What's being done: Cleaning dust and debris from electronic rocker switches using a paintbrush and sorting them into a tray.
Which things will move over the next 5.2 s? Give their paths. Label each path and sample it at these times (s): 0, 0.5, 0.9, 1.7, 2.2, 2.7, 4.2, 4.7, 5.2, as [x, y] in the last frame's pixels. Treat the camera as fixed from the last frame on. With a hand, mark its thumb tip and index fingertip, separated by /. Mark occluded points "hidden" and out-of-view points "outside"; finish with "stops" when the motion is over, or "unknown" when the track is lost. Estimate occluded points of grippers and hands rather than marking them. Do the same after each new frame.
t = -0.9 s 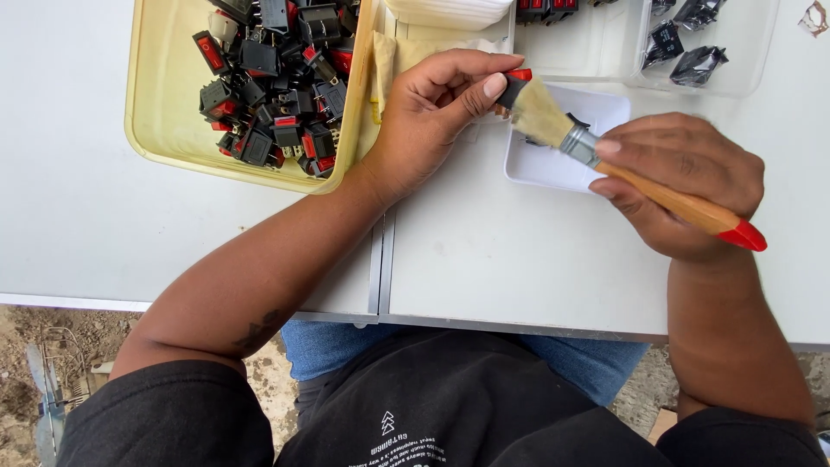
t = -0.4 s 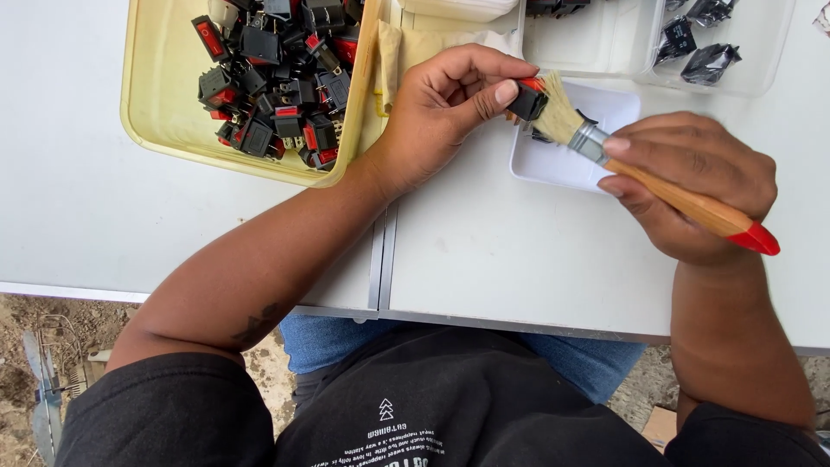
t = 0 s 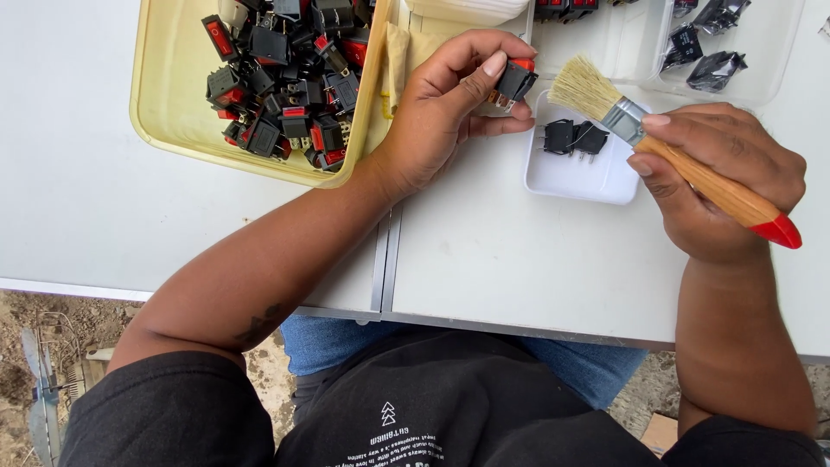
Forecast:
wooden paintbrush with red tip: [672, 154] [664, 174] [689, 161] [692, 168] [675, 149] [672, 179] [704, 159] [676, 186] [683, 162]
black and red rocker switch: [516, 79] [525, 70] [540, 115] [538, 106] [548, 113] [536, 108] [543, 88] [544, 96] [547, 105]
left hand: [500, 61]/[525, 53] [519, 92]/[517, 55] [527, 117]/[541, 102] [525, 116]/[525, 115] [530, 124]/[508, 134] [531, 124]/[516, 127] [524, 107]/[519, 109] [530, 112]/[517, 118] [532, 118]/[513, 126]
right hand: [630, 166]/[655, 127] [619, 171]/[645, 141] [652, 147]/[668, 119] [649, 163]/[663, 129] [640, 141]/[656, 111] [633, 164]/[647, 136] [654, 151]/[670, 125] [642, 166]/[658, 140] [651, 144]/[669, 121]

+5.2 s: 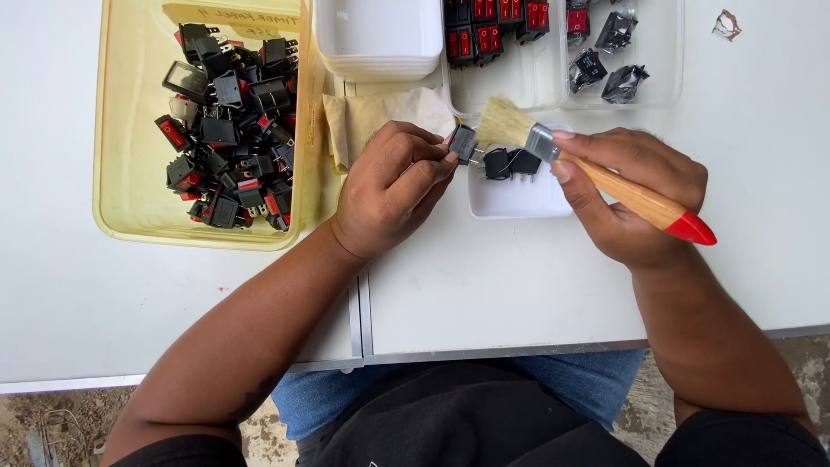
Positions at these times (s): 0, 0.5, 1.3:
wooden paintbrush with red tip: [594, 171] [603, 198] [681, 145]
left hand: [452, 156]/[437, 166] [450, 154]/[438, 150] [454, 156]/[441, 138]
right hand: [564, 160]/[572, 138] [568, 187]/[577, 169] [656, 125]/[647, 106]

